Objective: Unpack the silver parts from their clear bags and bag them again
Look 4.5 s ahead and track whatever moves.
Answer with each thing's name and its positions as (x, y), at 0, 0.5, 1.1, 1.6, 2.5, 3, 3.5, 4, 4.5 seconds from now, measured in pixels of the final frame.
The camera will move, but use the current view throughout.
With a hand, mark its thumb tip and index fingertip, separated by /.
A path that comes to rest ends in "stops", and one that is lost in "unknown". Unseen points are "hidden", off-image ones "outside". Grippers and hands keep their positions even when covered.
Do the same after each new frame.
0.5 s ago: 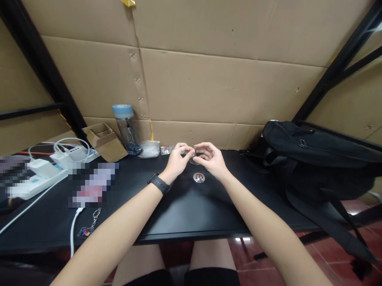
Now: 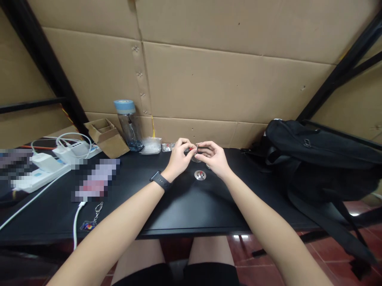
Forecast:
round silver metal disc: (200, 175) (200, 175) (200, 175) (200, 175) (198, 174) (197, 160) (199, 156) stops
round silver metal disc: (197, 149) (197, 155) (197, 154) (193, 159) (189, 156) (191, 157) (193, 153) stops
left hand: (195, 149)/(196, 150) (196, 150)/(196, 150) (197, 153)/(196, 153) (197, 164)/(197, 163) (190, 157)/(188, 160) (189, 157)/(188, 159) (191, 152)/(190, 154) (194, 153)/(193, 155) (193, 153)/(193, 155)
right hand: (197, 157)/(201, 147) (199, 153)/(198, 154) (197, 156)/(198, 157) (200, 160)/(200, 161) (201, 175)/(198, 174) (201, 161)/(200, 162) (199, 154)/(201, 155) (197, 155)/(199, 156) (197, 154)/(198, 147)

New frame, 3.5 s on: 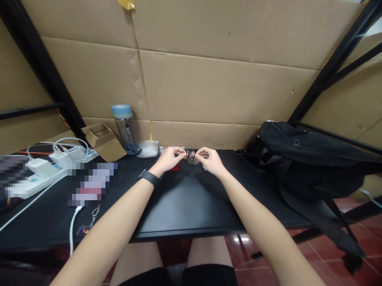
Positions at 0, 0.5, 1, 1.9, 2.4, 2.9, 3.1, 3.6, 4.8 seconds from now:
round silver metal disc: (195, 158) (193, 158) (192, 158) (205, 157) (206, 163) (204, 164) (204, 165) (199, 167) (193, 164)
round silver metal disc: (189, 155) (190, 157) (191, 157) (203, 157) (204, 162) (202, 164) (203, 165) (198, 167) (193, 164)
left hand: (187, 154)/(186, 157) (190, 156)/(189, 158) (189, 155)/(189, 157) (189, 169)/(192, 169) (188, 167)/(194, 168) (189, 167)/(194, 170) (188, 171)/(194, 170) (191, 177)/(192, 170) (189, 178)/(191, 168)
right hand: (195, 156)/(197, 157) (193, 157)/(195, 158) (192, 156)/(194, 149) (205, 165)/(198, 155) (210, 171)/(200, 163) (207, 174)/(200, 167) (205, 174)/(200, 168) (198, 177)/(197, 172) (193, 171)/(191, 163)

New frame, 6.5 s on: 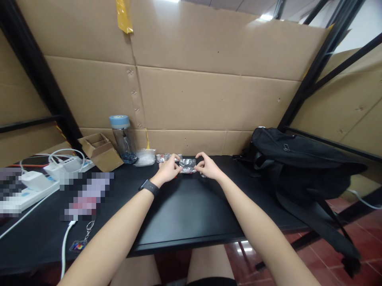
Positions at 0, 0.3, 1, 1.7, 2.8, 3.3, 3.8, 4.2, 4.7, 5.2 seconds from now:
round silver metal disc: (187, 166) (187, 171) (187, 170) hidden (189, 157) (189, 157) hidden hidden hidden hidden
round silver metal disc: (187, 166) (186, 171) (187, 170) hidden (189, 157) (189, 157) hidden hidden hidden hidden
small clear plastic bag: (187, 166) (187, 171) (188, 171) (183, 167) (188, 157) stops
round silver metal disc: hidden hidden hidden hidden (202, 168) (202, 171) (193, 162) (188, 161) stops
left hand: (181, 168)/(181, 161) (184, 172)/(184, 167) (183, 171)/(187, 167) (179, 168)/(180, 165) (171, 169)/(171, 170) (172, 171)/(173, 172) (181, 163)/(180, 163) (187, 164)/(187, 164) stops
right hand: (195, 168)/(194, 160) (195, 171)/(189, 171) (192, 167)/(189, 167) (189, 173)/(183, 170) (200, 175)/(197, 166) (205, 175)/(201, 168) (195, 170)/(194, 158) (190, 171)/(191, 158) (189, 169)/(191, 160) (190, 166)/(191, 169)

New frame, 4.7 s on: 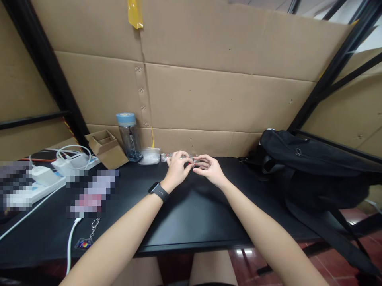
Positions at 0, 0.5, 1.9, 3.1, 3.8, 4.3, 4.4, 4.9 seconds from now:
round silver metal disc: (195, 162) (194, 165) (196, 179) stops
round silver metal disc: hidden hidden (204, 166) (194, 164) (194, 164) (194, 174) (194, 172) (187, 173)
left hand: (192, 164)/(193, 165) (193, 165)/(193, 166) (187, 166)/(187, 166) (192, 165)/(193, 165) (193, 162)/(194, 160) (196, 180)/(196, 176) (196, 177)/(196, 175) (187, 169)/(187, 171)
right hand: (195, 171)/(197, 161) (196, 167)/(196, 170) (205, 172)/(204, 165) (195, 166)/(195, 166) (198, 171)/(198, 173) (198, 174)/(198, 174) (197, 173)/(197, 174) (196, 181)/(192, 174)

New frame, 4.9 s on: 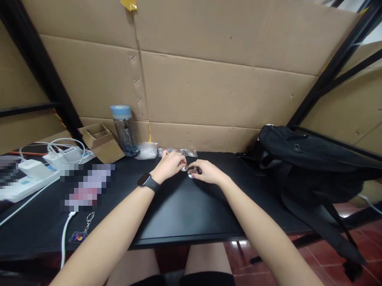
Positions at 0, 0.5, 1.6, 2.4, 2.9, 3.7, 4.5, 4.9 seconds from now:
round silver metal disc: (192, 173) (191, 169) (193, 157) (190, 159) (194, 161) (198, 158) (199, 157) (204, 153)
round silver metal disc: (184, 168) (185, 165) (190, 157) (189, 159) (193, 161) (196, 158) (197, 157) (202, 153)
small clear plastic bag: hidden hidden hidden hidden hidden hidden (149, 149) (163, 144)
left hand: (184, 164)/(184, 166) (182, 162)/(183, 165) (190, 158)/(188, 159) (190, 162)/(188, 162) (189, 163)/(189, 163) (158, 152)/(157, 151) (147, 154)/(148, 154) (161, 146)/(167, 142)
right hand: (193, 175)/(189, 169) (195, 169)/(194, 170) (193, 158)/(194, 159) (191, 161)/(192, 155) (189, 167)/(190, 157) (194, 163)/(195, 155) (194, 163)/(196, 155) (200, 158)/(202, 151)

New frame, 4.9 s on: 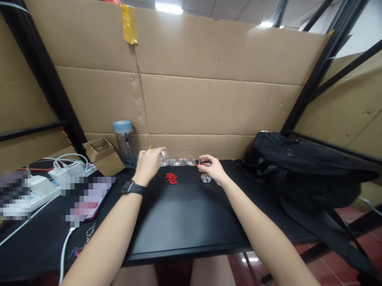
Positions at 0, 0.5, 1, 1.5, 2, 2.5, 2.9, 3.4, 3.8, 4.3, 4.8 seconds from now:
round silver metal disc: (201, 162) (208, 159) (205, 166) (200, 175) (196, 178) (195, 179) (196, 178) (194, 178) (195, 178) (192, 174) (191, 173)
round silver metal disc: (200, 162) (207, 159) (204, 166) (199, 175) (195, 178) (195, 179) (196, 178) (194, 178) (194, 178) (192, 174) (190, 173)
small clear plastic bag: (162, 155) (193, 180) (194, 176) (190, 173) (189, 173) (188, 173) (188, 173) (187, 172) (187, 172) (189, 175) (189, 175)
left hand: (160, 157)/(166, 153) (187, 179)/(194, 179) (187, 181)/(195, 182) (188, 184)/(191, 183) (188, 185)/(190, 179) (189, 185)/(192, 181) (189, 185)/(192, 181) (189, 185)/(193, 182) (189, 185)/(192, 182) (188, 185)/(191, 172) (189, 185)/(188, 172)
right hand: (197, 167)/(199, 160) (204, 164)/(205, 157) (202, 173)/(201, 165) (198, 183)/(200, 179) (194, 186)/(197, 183) (193, 186)/(196, 184) (193, 186)/(196, 185) (191, 186)/(193, 182) (193, 184)/(194, 182) (194, 179)/(193, 174) (192, 178)/(192, 173)

